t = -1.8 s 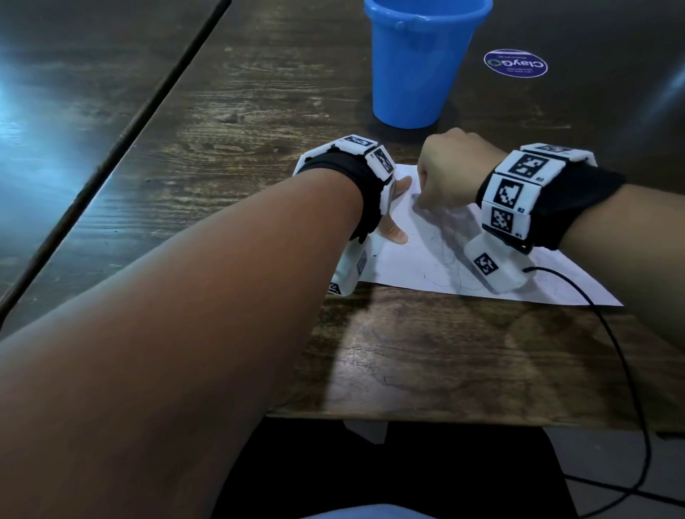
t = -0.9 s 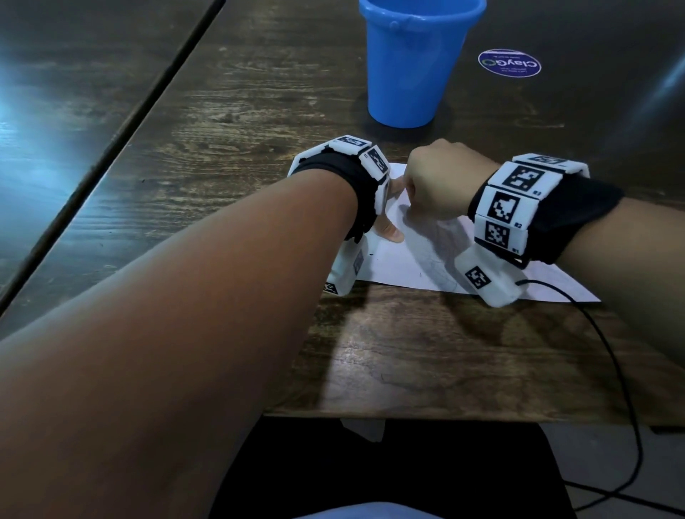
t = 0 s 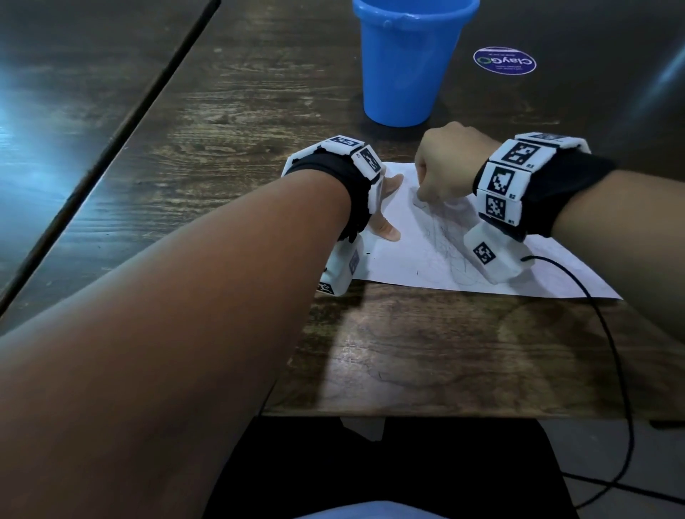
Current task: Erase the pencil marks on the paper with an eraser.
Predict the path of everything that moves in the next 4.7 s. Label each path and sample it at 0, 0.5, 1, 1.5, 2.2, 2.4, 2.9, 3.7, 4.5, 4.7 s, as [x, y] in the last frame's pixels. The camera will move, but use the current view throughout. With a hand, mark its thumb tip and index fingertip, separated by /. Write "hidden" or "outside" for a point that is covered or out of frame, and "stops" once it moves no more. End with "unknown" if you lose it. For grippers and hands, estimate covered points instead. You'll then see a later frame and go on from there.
left hand: [392, 239]/[394, 171] [392, 239]/[394, 170] [390, 236]/[395, 168] [404, 247]/[401, 173] [393, 241]/[400, 173] [393, 239]/[399, 171] [391, 239]/[399, 173] [391, 240]/[398, 175] [402, 248]/[398, 172] [396, 237]/[397, 167]
right hand: [417, 198]/[429, 193] [420, 202]/[429, 197] [417, 206]/[426, 200] [412, 221]/[422, 210] [415, 232]/[422, 222] [414, 238]/[424, 227] [415, 238]/[421, 230] [414, 231]/[418, 226] [418, 252]/[424, 247] [422, 227]/[428, 224]

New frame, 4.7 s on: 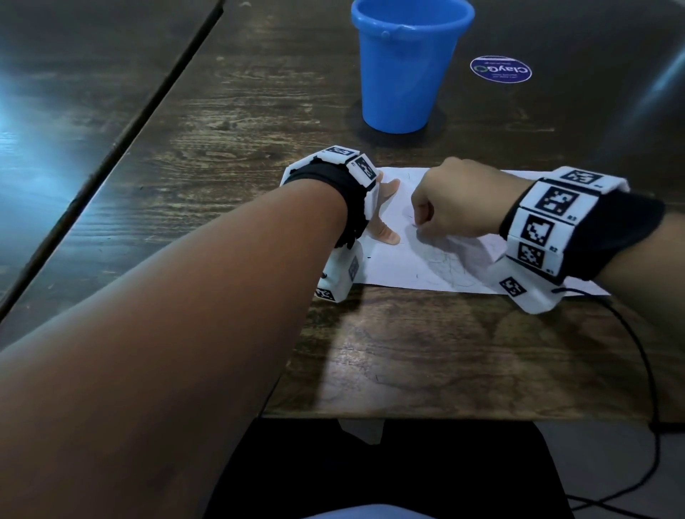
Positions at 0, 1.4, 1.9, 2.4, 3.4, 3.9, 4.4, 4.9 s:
right hand: [419, 231]/[425, 229] [414, 263]/[418, 262] [415, 270]/[425, 267] [408, 271]/[408, 270] [409, 297]/[408, 291] [407, 274]/[412, 275] [409, 259]/[409, 260] [411, 247]/[406, 251]

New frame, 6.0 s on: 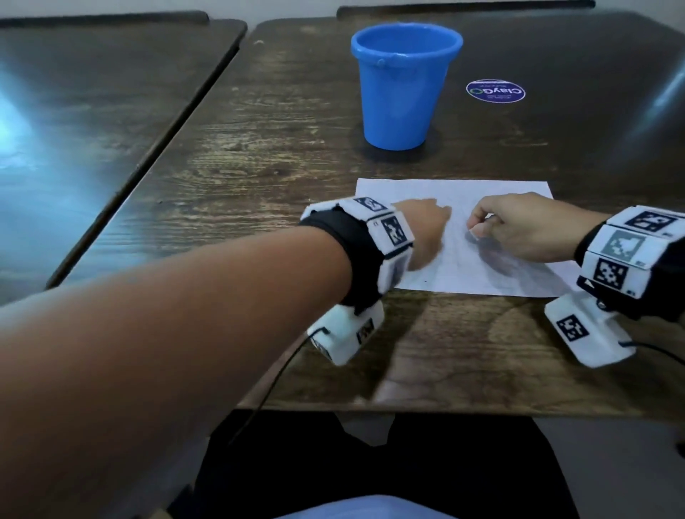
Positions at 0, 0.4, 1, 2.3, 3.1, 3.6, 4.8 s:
small white eraser: [470, 230] [471, 236] [472, 236] [470, 238] [468, 240] [469, 240] [429, 204]
left hand: [435, 235]/[441, 203] [453, 330]/[401, 263] [428, 287]/[387, 231] [418, 220]/[417, 193] [423, 236]/[404, 210] [363, 241]/[363, 215] [399, 267]/[414, 192]
right hand: [474, 226]/[472, 234] [480, 228]/[473, 238] [479, 231]/[471, 240] [475, 231]/[469, 240] [474, 233]/[469, 241] [477, 231]/[469, 240] [432, 203]/[431, 199]

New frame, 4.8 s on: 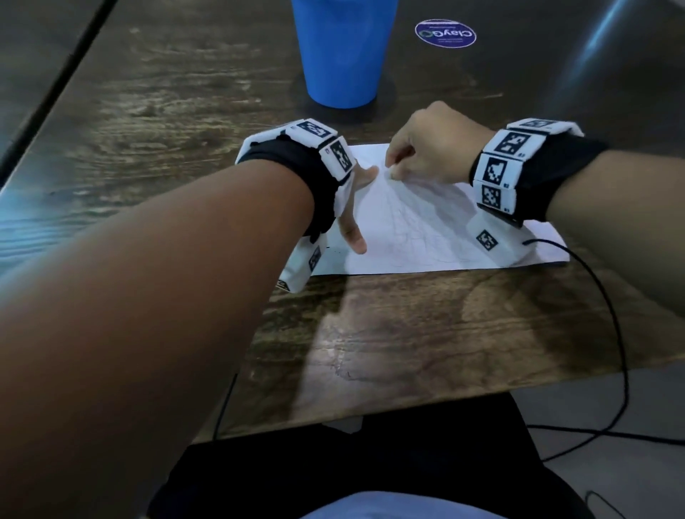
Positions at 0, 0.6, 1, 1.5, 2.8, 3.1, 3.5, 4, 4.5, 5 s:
small white eraser: [389, 172] [384, 189] [395, 219] [389, 236] [392, 225] [406, 260] [391, 264] [403, 254] [401, 229] [405, 238]
left hand: [362, 246]/[371, 158] [375, 245]/[373, 162] [373, 241]/[372, 163] [368, 251]/[368, 160] [368, 267]/[371, 165] [373, 275]/[376, 167] [366, 275]/[373, 166] [369, 270]/[373, 165] [372, 275]/[375, 168] [371, 278]/[376, 164]
right hand: [391, 172]/[390, 166] [389, 187]/[388, 192] [393, 217]/[385, 215] [391, 233]/[380, 234] [393, 220]/[383, 220] [405, 258]/[389, 258] [396, 261]/[386, 265] [404, 247]/[389, 252] [405, 223]/[393, 224] [404, 235]/[392, 233]

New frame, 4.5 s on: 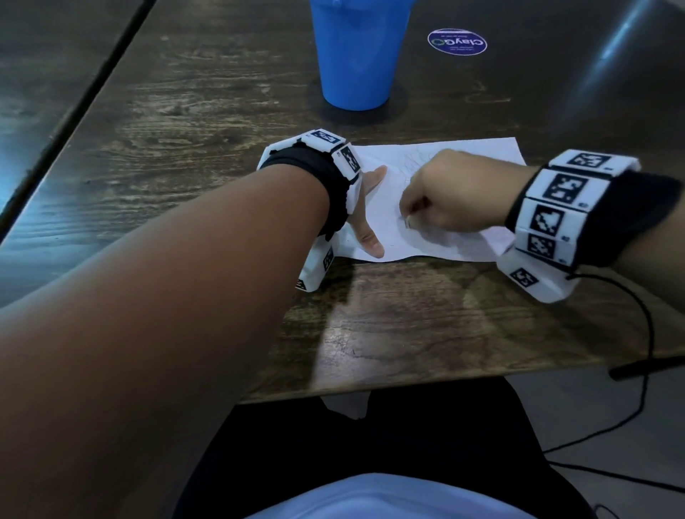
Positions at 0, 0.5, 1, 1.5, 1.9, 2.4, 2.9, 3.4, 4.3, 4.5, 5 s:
small white eraser: [408, 222] [411, 230] [413, 198] [401, 168] [410, 189] [396, 177] [400, 188] [408, 211] [414, 243] [421, 253] [418, 238]
left hand: [378, 265]/[384, 166] [378, 267]/[385, 162] [393, 220]/[382, 162] [396, 233]/[373, 177] [406, 238]/[381, 173] [393, 231]/[386, 170] [411, 241]/[379, 176] [415, 250]/[377, 179] [413, 249]/[380, 180] [413, 248]/[378, 179] [413, 246]/[380, 174]
right hand: [411, 216]/[400, 218] [410, 227]/[399, 225] [412, 196]/[405, 195] [403, 166]/[400, 164] [411, 188]/[408, 189] [401, 173]/[399, 178] [407, 182]/[401, 190] [412, 204]/[402, 205] [422, 238]/[422, 248] [424, 250]/[416, 249] [422, 234]/[416, 240]

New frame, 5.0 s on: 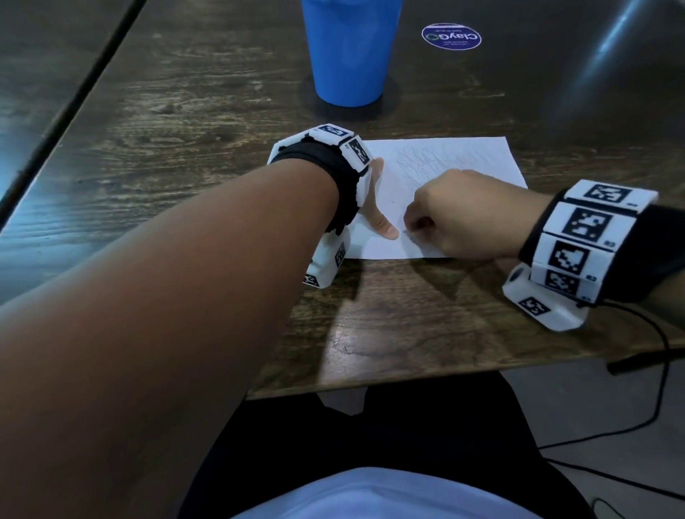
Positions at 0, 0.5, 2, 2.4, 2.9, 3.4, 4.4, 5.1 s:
small white eraser: [411, 234] [405, 248] [398, 162] [390, 148] [396, 157] [405, 170] [395, 155] [394, 177]
left hand: [406, 243]/[374, 171] [407, 245]/[373, 175] [408, 241]/[381, 164] [412, 241]/[382, 160] unknown
right hand: [415, 231]/[409, 236] [407, 246]/[401, 249] [400, 158]/[398, 158] [395, 145]/[392, 145] [399, 153]/[396, 154] [407, 168]/[405, 170] [403, 151]/[399, 159] [397, 174]/[393, 176]

